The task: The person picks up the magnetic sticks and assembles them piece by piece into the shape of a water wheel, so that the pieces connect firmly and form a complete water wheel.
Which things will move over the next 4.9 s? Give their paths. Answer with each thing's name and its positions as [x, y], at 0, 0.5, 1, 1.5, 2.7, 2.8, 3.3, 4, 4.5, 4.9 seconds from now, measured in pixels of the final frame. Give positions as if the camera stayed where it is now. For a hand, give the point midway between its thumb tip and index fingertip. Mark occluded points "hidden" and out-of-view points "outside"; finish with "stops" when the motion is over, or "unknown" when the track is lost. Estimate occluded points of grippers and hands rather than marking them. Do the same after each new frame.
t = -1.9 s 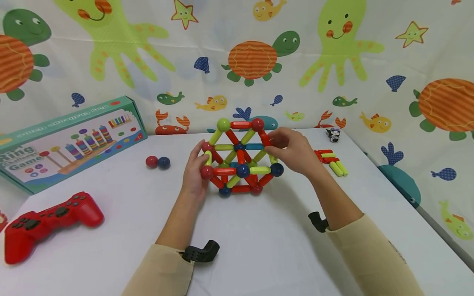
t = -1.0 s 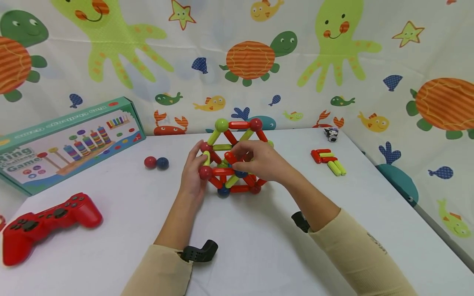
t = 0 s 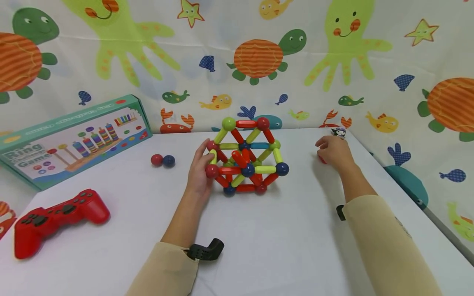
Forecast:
red magnetic stick: [316, 156] [314, 156] [306, 158] [298, 140] [259, 159] stops
red magnetic ball: [157, 160] [157, 160] [157, 160] [157, 160] [157, 160] [157, 160] [157, 160] [157, 160] [155, 157] [159, 129]
left hand: [207, 146] [208, 146] [207, 146] [207, 146] [208, 146] [207, 146] [196, 145] [145, 152] [147, 154] [152, 125]
right hand: [314, 149] [313, 158] [300, 159] [293, 135] [254, 158] stops

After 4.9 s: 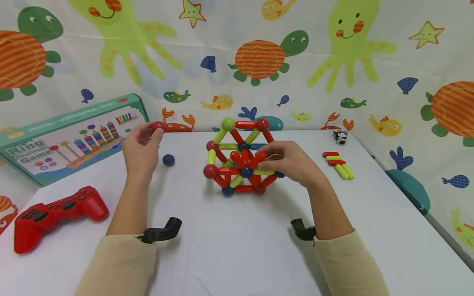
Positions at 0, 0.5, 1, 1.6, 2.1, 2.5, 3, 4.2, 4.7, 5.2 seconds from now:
red magnetic ball: [159, 128] [249, 138] [267, 149] stops
yellow-green magnetic stick: [341, 172] [341, 172] [341, 172] [341, 172] [341, 172] [342, 174] [340, 168] [308, 154] [285, 149] [276, 158]
left hand: [153, 124] [244, 136] [263, 147] stops
right hand: [254, 161] [254, 161] [256, 162] [292, 146] unknown

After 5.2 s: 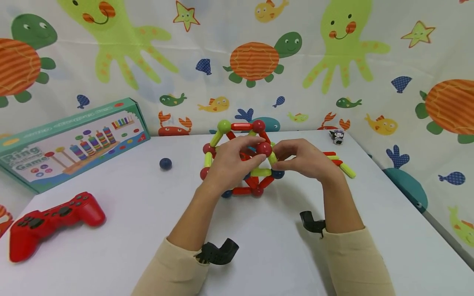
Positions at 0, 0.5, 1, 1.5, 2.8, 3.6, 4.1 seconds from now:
yellow-green magnetic stick: [347, 170] [347, 170] [347, 170] [347, 170] hidden [347, 154] [313, 126]
left hand: [261, 149] [262, 149] [261, 149] [253, 148] [155, 156] [162, 160] [162, 160]

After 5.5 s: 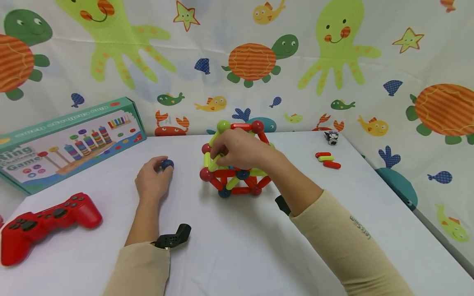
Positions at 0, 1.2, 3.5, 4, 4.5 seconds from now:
dark blue magnetic ball: [167, 165] [225, 146] [226, 150] stops
red magnetic stick: [332, 165] [332, 165] hidden [305, 164] [285, 144]
left hand: [162, 161] [219, 144] [219, 148] stops
right hand: [209, 162] [237, 160] unknown

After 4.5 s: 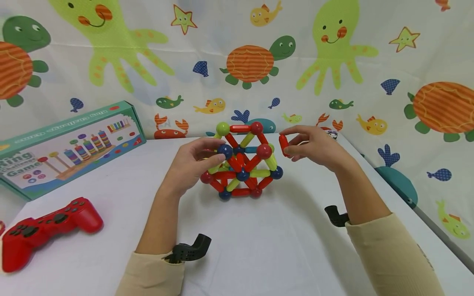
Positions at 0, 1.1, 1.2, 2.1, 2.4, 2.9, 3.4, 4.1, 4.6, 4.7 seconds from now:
red magnetic stick: [284, 145] [261, 138] stops
yellow-green magnetic stick: [326, 158] [326, 158] [326, 158] [326, 158] [326, 158] [323, 159] [320, 166] [301, 142] [265, 121] [253, 121]
left hand: [218, 150] [219, 150] [219, 150] [212, 156] [213, 159] stops
right hand: [279, 142] [255, 134] [254, 135] [298, 144] [319, 158] [323, 162] [320, 167] [296, 141] [260, 117] [249, 117]

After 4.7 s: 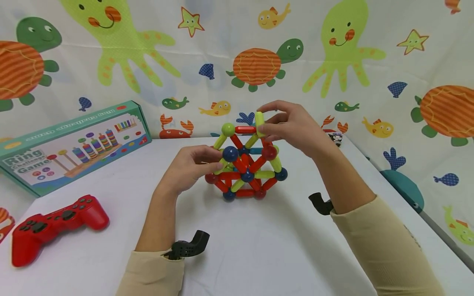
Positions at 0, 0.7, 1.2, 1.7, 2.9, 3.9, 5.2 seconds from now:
yellow-green magnetic stick: [260, 123] [229, 134] [227, 137] [227, 138] stops
red magnetic stick: [327, 157] [327, 157] [327, 157] [327, 157] hidden [317, 149] [250, 146]
left hand: [218, 161] [218, 162] [218, 161] [218, 161] [218, 161] [218, 160] [228, 157]
right hand: [255, 119] [224, 131] [220, 138] [220, 141] [312, 149] [311, 153] [244, 148]

